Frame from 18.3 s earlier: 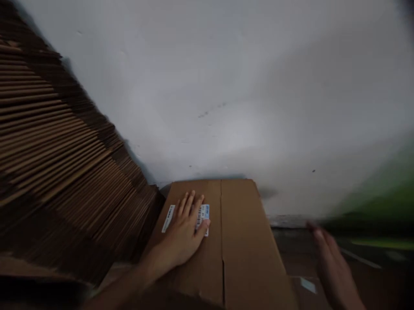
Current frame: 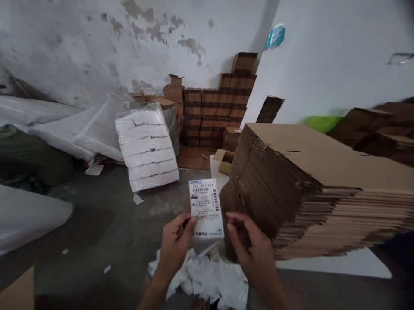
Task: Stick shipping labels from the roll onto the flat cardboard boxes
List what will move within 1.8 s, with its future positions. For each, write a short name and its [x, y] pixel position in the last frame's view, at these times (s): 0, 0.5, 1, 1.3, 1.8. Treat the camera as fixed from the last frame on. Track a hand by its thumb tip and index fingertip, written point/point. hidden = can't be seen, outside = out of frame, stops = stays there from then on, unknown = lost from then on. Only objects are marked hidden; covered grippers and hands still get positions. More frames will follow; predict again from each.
strip of white shipping labels: [206, 208] [217, 223] [220, 219] [219, 218] [218, 224]
left hand: [195, 218]/[199, 213] [203, 232]/[208, 225] [206, 231]/[210, 225] [204, 227]/[209, 222] [191, 205]/[214, 220]
right hand: [231, 229]/[228, 217] [230, 195]/[228, 187] [232, 191]/[232, 183] [231, 190]/[231, 182] [231, 200]/[229, 194]

